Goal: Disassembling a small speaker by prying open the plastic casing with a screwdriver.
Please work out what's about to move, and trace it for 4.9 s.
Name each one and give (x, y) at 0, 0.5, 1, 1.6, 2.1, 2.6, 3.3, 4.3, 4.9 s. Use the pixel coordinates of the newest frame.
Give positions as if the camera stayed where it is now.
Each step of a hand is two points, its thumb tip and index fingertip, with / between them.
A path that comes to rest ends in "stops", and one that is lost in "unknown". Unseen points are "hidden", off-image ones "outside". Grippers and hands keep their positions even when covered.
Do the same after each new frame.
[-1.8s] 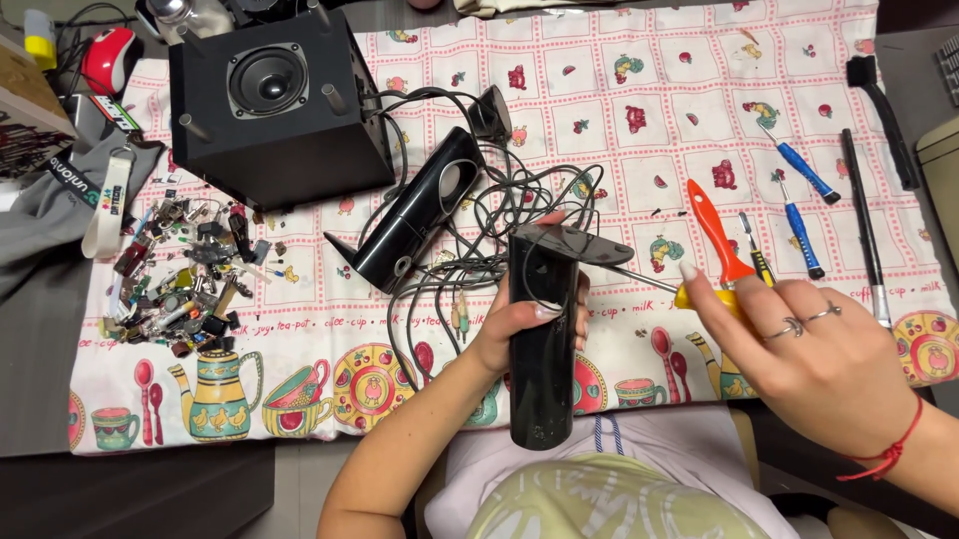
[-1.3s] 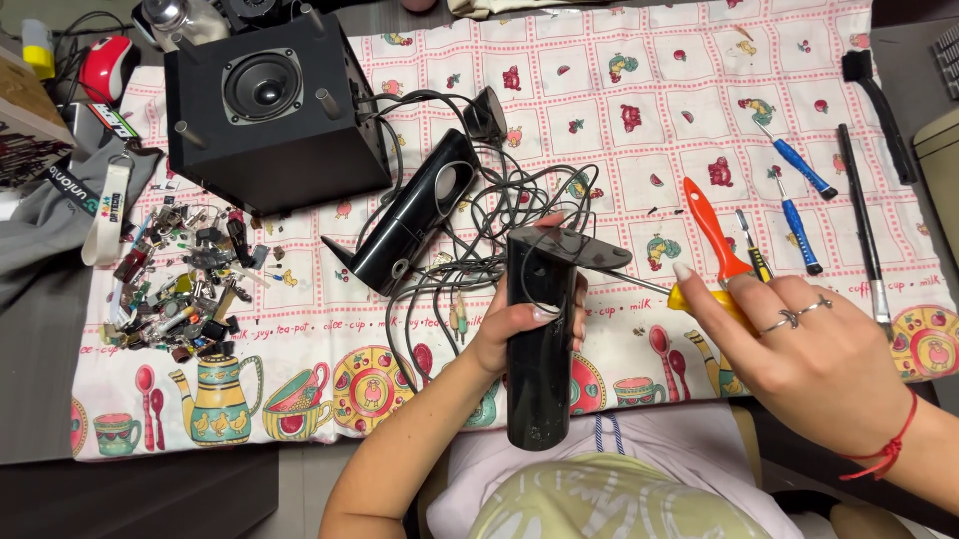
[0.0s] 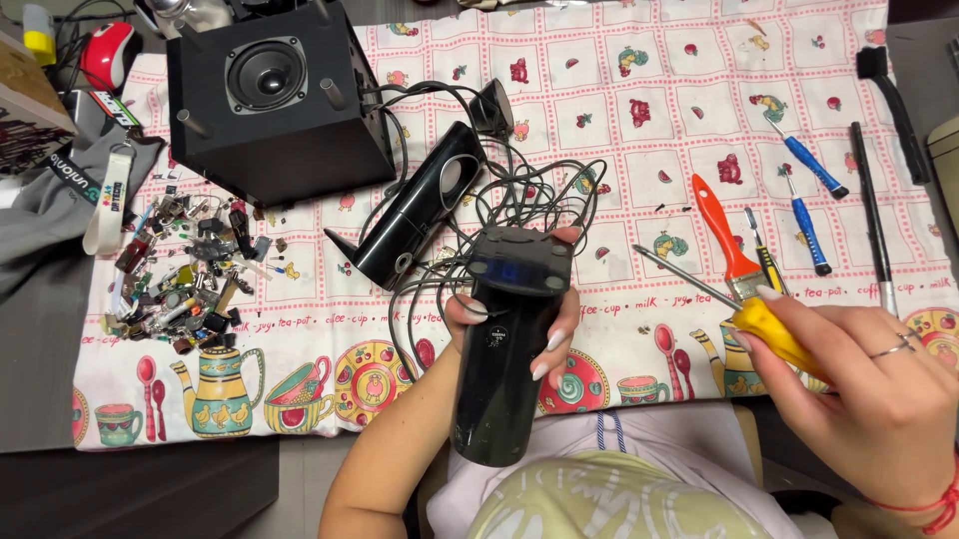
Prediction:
small black cylindrical speaker: (506, 344) (513, 343) (531, 344) (549, 343) (556, 345) (554, 346) (562, 346) (552, 340) (553, 342)
yellow-handled screwdriver: (749, 316) (735, 332) (704, 341) (711, 322) (712, 327) (713, 336) (710, 324) (704, 338) (706, 325)
left hand: (475, 312)/(572, 239) (490, 313)/(575, 239) (518, 320)/(585, 236) (560, 335)/(590, 227) (564, 337)/(588, 235) (567, 337)/(593, 237) (580, 339)/(596, 238) (556, 340)/(585, 227) (571, 331)/(588, 233)
right hand: (752, 332)/(774, 303) (731, 360)/(750, 333) (723, 372)/(722, 339) (734, 336)/(711, 335) (717, 332)/(721, 370) (728, 366)/(722, 316) (716, 337)/(705, 337) (712, 328)/(666, 375) (710, 344)/(723, 365)

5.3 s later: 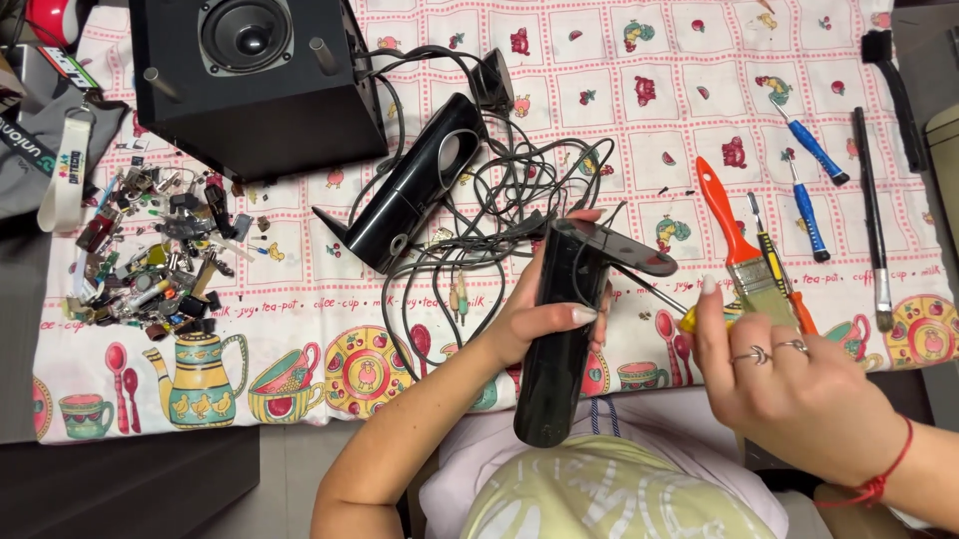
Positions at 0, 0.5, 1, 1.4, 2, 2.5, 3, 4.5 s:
yellow-handled screwdriver: (695, 320) (713, 337) (703, 319) (709, 333) (704, 310) (699, 316) (703, 325) (699, 316)
left hand: (586, 314)/(595, 219) (578, 338)/(590, 214) (590, 327)/(593, 217) (578, 337)/(588, 212) (579, 319)/(576, 203) (587, 322)/(591, 210) (583, 332)/(595, 217) (581, 327)/(585, 211)
right hand: (704, 332)/(713, 293) (715, 320)/(689, 388) (723, 321)/(720, 284) (713, 323)/(672, 370) (721, 304)/(709, 362) (697, 326)/(705, 281) (706, 314)/(665, 364) (697, 308)/(666, 362)

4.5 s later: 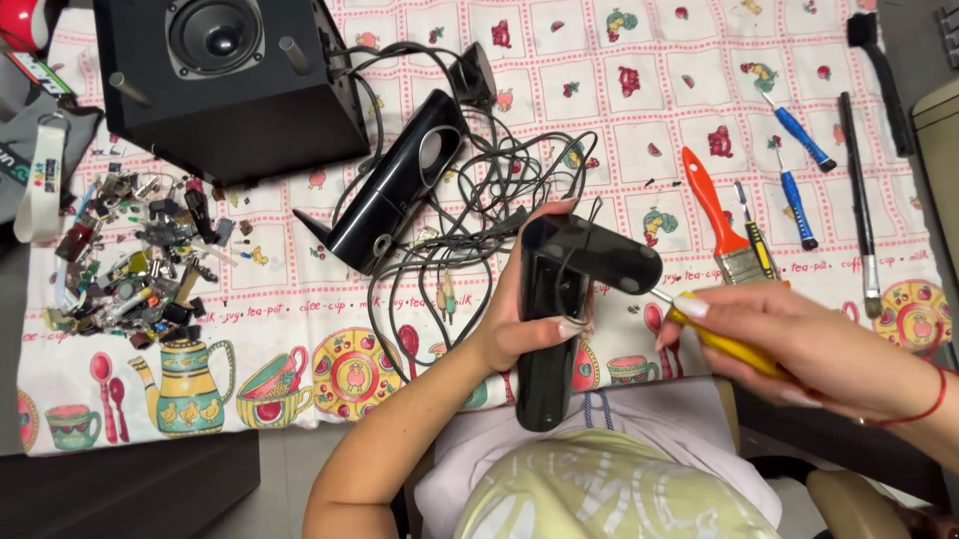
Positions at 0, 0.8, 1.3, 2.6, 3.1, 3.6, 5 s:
small black cylindrical speaker: (550, 319) (548, 322) (534, 327) (513, 342) (527, 345) (532, 340) (546, 352)
yellow-handled screwdriver: (686, 311) (695, 294) (692, 297) (790, 363) (824, 387) (800, 370) (748, 373)
left hand: (566, 327)/(570, 208) (566, 314)/(567, 200) (534, 300)/(580, 282) (501, 302)/(601, 236) (545, 290)/(619, 329) (542, 274)/(634, 309) (572, 304)/(640, 290)
right hand: (684, 304)/(655, 359) (714, 314)/(712, 293) (710, 340)/(761, 305) (911, 422)/(845, 379) (922, 367)/(910, 439) (941, 421)/(908, 372) (802, 395)/(862, 382)

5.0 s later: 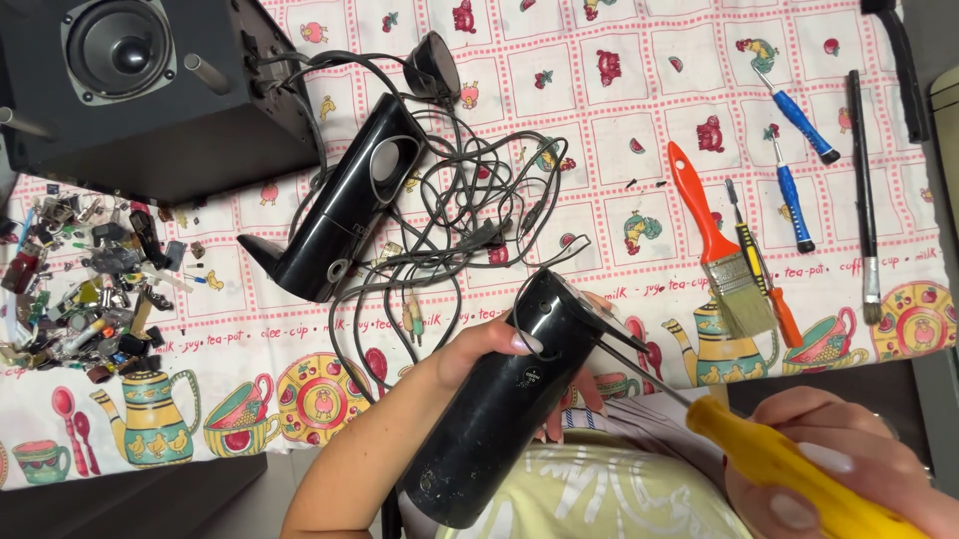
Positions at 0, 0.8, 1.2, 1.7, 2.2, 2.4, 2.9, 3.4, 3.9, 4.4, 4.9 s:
small black cylindrical speaker: (503, 397) (504, 416) (507, 421) (515, 411) (519, 408) (514, 409) (522, 413) (524, 422) (523, 411) (522, 417) (519, 403)
yellow-handled screwdriver: (719, 424) (713, 450) (702, 460) (694, 433) (713, 391) (708, 380) (710, 360) (711, 390) (701, 382) (699, 387) (682, 375)
left hand: (528, 348)/(609, 320) (532, 382)/(614, 329) (531, 386)/(610, 325) (544, 379)/(590, 301) (548, 372)/(584, 292) (539, 372)/(583, 285) (552, 406)/(576, 286) (563, 421)/(594, 305) (563, 394)/(581, 288) (556, 415)/(580, 291) (547, 372)/(570, 278)
right hand: (776, 453)/(842, 446) (752, 500)/(805, 465) (716, 508)/(794, 493) (739, 514)/(753, 519) (810, 440)/(785, 394) (812, 452)/(767, 437) (771, 366)/(724, 340) (718, 392)/(689, 418) (698, 401)/(713, 365) (705, 369)/(678, 421) (667, 396)/(696, 351)

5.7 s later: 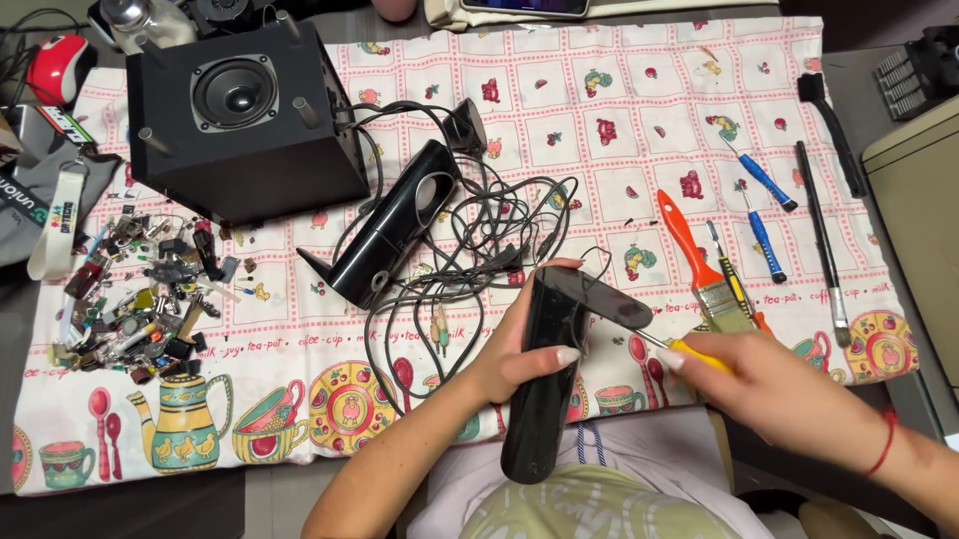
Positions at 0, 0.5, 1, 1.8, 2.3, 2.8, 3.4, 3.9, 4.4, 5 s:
yellow-handled screwdriver: (683, 350) (677, 336) (667, 340) (664, 345) (680, 360) (666, 357) (682, 351) (681, 336) (673, 341) (673, 356)
left hand: (570, 353)/(578, 270) (560, 348)/(556, 252) (563, 342)/(563, 259) (553, 337)/(564, 259) (559, 358)/(569, 261) (565, 343)/(577, 272) (552, 359)/(559, 257) (559, 349)/(563, 257) (550, 349)/(562, 257) (551, 359)/(560, 258)
right hand: (673, 360)/(691, 397) (695, 332)/(676, 334) (659, 357)/(672, 311) (684, 351)/(670, 316) (680, 349)/(650, 406) (684, 382)/(670, 341) (678, 343)/(652, 404) (672, 367)/(671, 326) (668, 363)/(690, 323) (672, 347)/(653, 398)

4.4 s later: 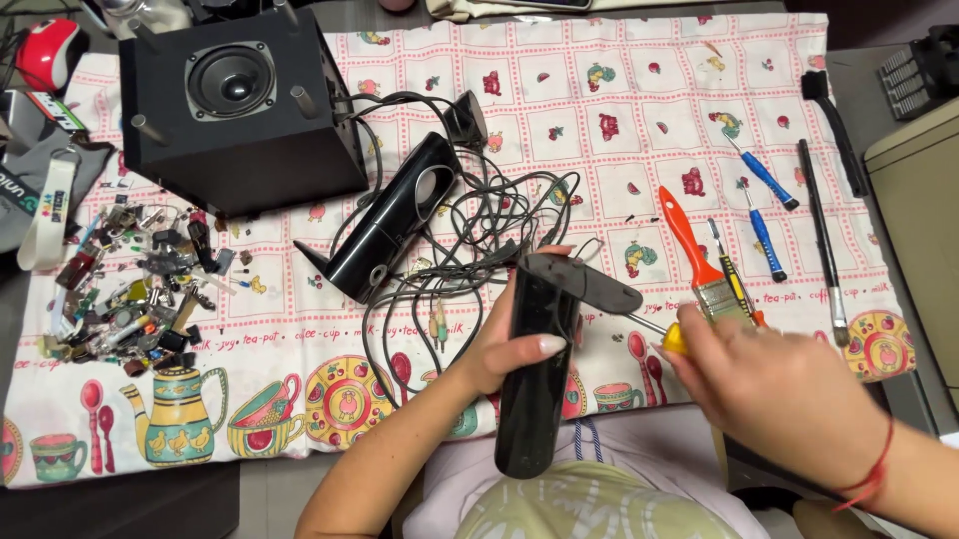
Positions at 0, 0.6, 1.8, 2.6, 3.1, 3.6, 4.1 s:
small black cylindrical speaker: (536, 364) (537, 362) (502, 371) (512, 377) (547, 370) stops
yellow-handled screwdriver: (677, 338) (677, 354) (719, 328) (700, 382) (701, 356) (690, 346) (677, 346)
left hand: (555, 345)/(567, 252) (556, 356)/(565, 253) (491, 319)/(580, 266) (508, 346)/(588, 287) (567, 359)/(585, 267) (572, 354)/(582, 264) (564, 337)/(577, 262)
right hand: (672, 361)/(695, 321) (677, 344)/(657, 395) (727, 333)/(728, 306) (715, 409)/(695, 381) (721, 380)/(697, 360) (693, 349)/(732, 397) (668, 376)/(675, 335)

